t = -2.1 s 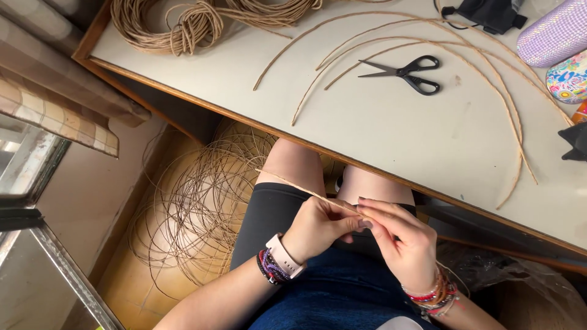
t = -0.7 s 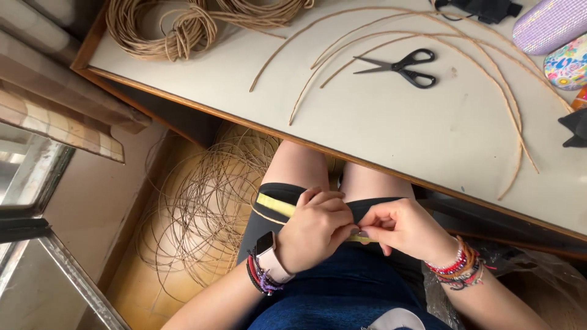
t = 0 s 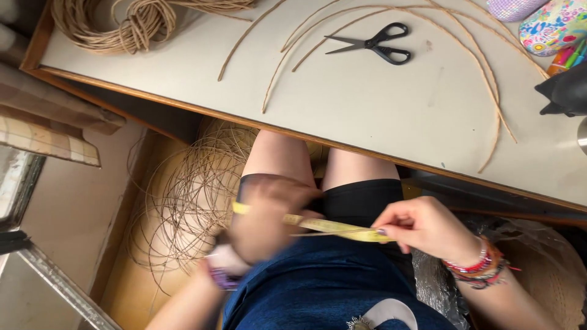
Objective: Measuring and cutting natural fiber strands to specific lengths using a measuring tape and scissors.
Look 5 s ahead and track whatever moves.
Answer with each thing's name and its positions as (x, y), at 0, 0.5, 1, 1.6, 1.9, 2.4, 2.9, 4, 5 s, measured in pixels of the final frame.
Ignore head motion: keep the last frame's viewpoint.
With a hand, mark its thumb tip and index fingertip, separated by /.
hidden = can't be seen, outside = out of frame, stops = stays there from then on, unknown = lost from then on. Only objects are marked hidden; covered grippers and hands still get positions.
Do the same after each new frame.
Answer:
black-handled scissors: (371, 44) (371, 44) (371, 44) (371, 44) (371, 44) (371, 44) (371, 44) (386, 205) (394, 130)
yellow measuring tape: (326, 226) (344, 235) (341, 235) (338, 236) (335, 239) (270, 224) (327, 222) stops
bunch of tan fiber strands: (326, 234) (344, 230) (343, 230) (339, 230) (336, 233) (346, 224) (345, 168) (348, 160) (351, 191)
left hand: (314, 215)/(315, 197) (312, 229)/(301, 238) (283, 224)/(276, 233) (269, 223)/(259, 238) (267, 224)/(255, 239) (343, 220)/(338, 224) (335, 169)/(337, 172) (335, 166)/(340, 177) (341, 202)/(336, 223)
right hand: (382, 232)/(376, 235) (400, 233)/(394, 236) (403, 234)/(397, 238) (410, 235)/(401, 239) (405, 238)/(398, 241) (354, 225)/(353, 225) (385, 147)/(372, 135) (391, 213)/(379, 215) (411, 152)/(411, 137)

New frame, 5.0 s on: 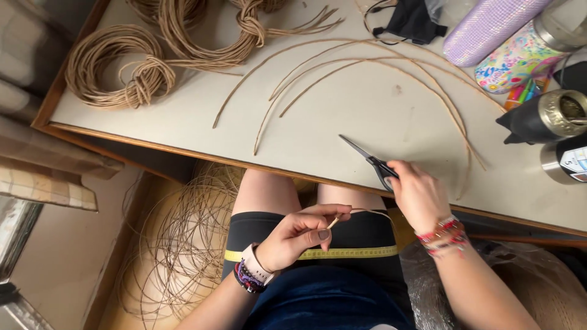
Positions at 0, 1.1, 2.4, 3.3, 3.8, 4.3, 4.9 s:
bunch of tan fiber strands: (335, 221) (331, 219) (363, 255) (340, 213) (343, 216) (349, 225) (343, 224)
left hand: (327, 232)/(324, 252) (324, 197)/(334, 195) (361, 266)/(359, 234) (259, 220)/(259, 220) (255, 222)/(260, 221) (289, 195)/(283, 202) (272, 215)/(265, 217)
right hand: (391, 181)/(390, 168) (336, 226)/(325, 236) (372, 258)/(379, 261) (438, 239)/(431, 238) (448, 239)/(440, 235) (439, 249)/(434, 250) (440, 248)/(434, 244)

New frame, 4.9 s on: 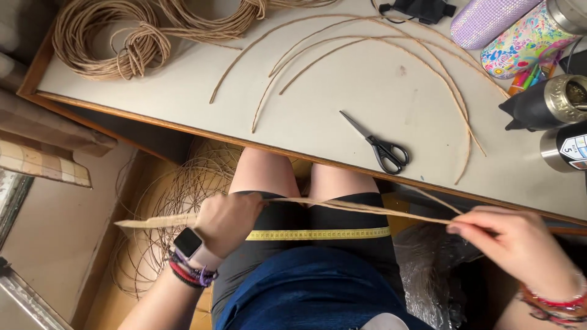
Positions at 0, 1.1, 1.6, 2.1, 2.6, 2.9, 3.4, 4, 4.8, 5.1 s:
black-handled scissors: (374, 142) (374, 142) (374, 142) (374, 142) (374, 142) (374, 142) (374, 142) (374, 142) (367, 165) (358, 229)
bunch of tan fiber strands: (344, 205) (340, 198) (345, 203) (345, 200) (345, 200) (350, 232) (288, 224) (276, 212) (293, 191) (301, 197)
left hand: (273, 195)/(265, 197) (253, 193)/(253, 195) (268, 202)/(258, 219) (284, 180)/(277, 185) (296, 176)/(291, 179) (348, 232)/(346, 209) (352, 237)/(354, 203) (347, 222)/(338, 213) (284, 199)/(280, 203) (293, 202)/(293, 209)
right hand: (441, 231)/(435, 227) (446, 223)/(438, 223) (435, 225)/(428, 223) (418, 228)/(413, 228) (407, 222)/(404, 222) (361, 229)/(360, 228) (359, 230)/(362, 234) (366, 219)/(362, 217) (383, 183)/(378, 165) (361, 231)/(349, 242)

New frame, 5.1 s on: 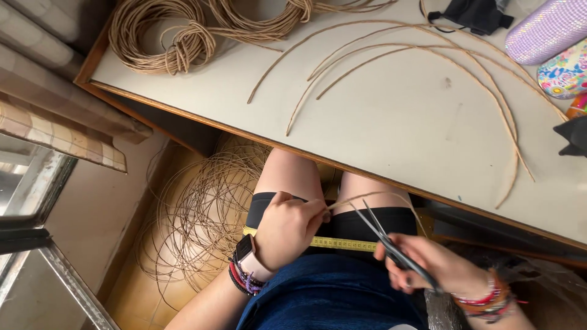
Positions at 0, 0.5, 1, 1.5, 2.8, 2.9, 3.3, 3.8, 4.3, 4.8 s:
black-handled scissors: (390, 248) (385, 244) (416, 157) (413, 152) stops
bunch of tan fiber strands: (333, 207) (356, 237) (366, 222) (385, 203) (379, 244) (379, 233) (348, 211) (356, 189) (365, 197) (370, 206)
left hand: (324, 212)/(323, 218) (354, 244)/(353, 252) (362, 226)/(356, 225) (364, 214)/(384, 206) (386, 245)/(381, 220) (365, 233)/(362, 230) (296, 197)/(289, 190) (266, 183)/(269, 180) (294, 197)/(295, 202) (286, 234)/(278, 224)
right hand: (393, 249)/(378, 259) (380, 263)/(370, 256) (426, 182)/(430, 161) (396, 201)/(382, 205) (388, 237)/(394, 244) (396, 237)/(407, 246) (433, 241)/(432, 243) (468, 229)/(473, 236) (453, 232)/(456, 239) (459, 236)/(455, 235)

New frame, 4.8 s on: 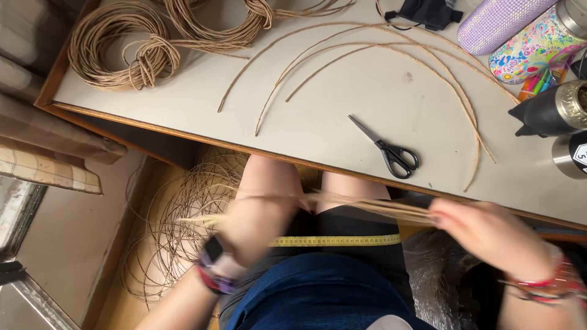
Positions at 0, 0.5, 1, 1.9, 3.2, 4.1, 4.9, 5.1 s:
bunch of tan fiber strands: (349, 203) (355, 211) (354, 221) (356, 237) (338, 217) (340, 210) (337, 231) (363, 229)
left hand: (269, 238)/(261, 229) (310, 214)/(285, 205) (336, 222)/(326, 225) (354, 250)/(343, 211) (284, 222)/(275, 202) (269, 210)/(258, 216) (325, 247)/(324, 203) (367, 233)/(357, 220)
right hand: (434, 223)/(431, 223) (421, 229)/(419, 233) (406, 237)/(406, 237) (386, 240)/(391, 241) (424, 235)/(417, 226) (430, 227)/(433, 233) (381, 238)/(386, 243) (377, 219)/(375, 225)

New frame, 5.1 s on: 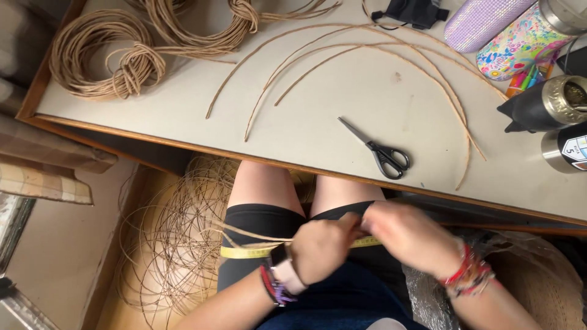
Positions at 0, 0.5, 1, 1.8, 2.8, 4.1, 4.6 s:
black-handled scissors: (373, 147) (372, 151) (378, 225) (365, 233) (375, 144) stops
bunch of tan fiber strands: (358, 230) (300, 211) (267, 195) (335, 235) (329, 206) (316, 186) (301, 178)
left hand: (361, 235)/(351, 221) (293, 220)/(292, 233) (264, 206)/(267, 223) (324, 250)/(325, 267) (320, 219)/(321, 237) (313, 191)/(326, 182) (294, 156)/(304, 165)
right hand: (371, 220)/(369, 226) (395, 168)/(384, 147) (373, 212)/(360, 220) (383, 247)/(357, 256) (358, 190)/(353, 182) (327, 205)/(335, 185) (323, 205)/(310, 187)

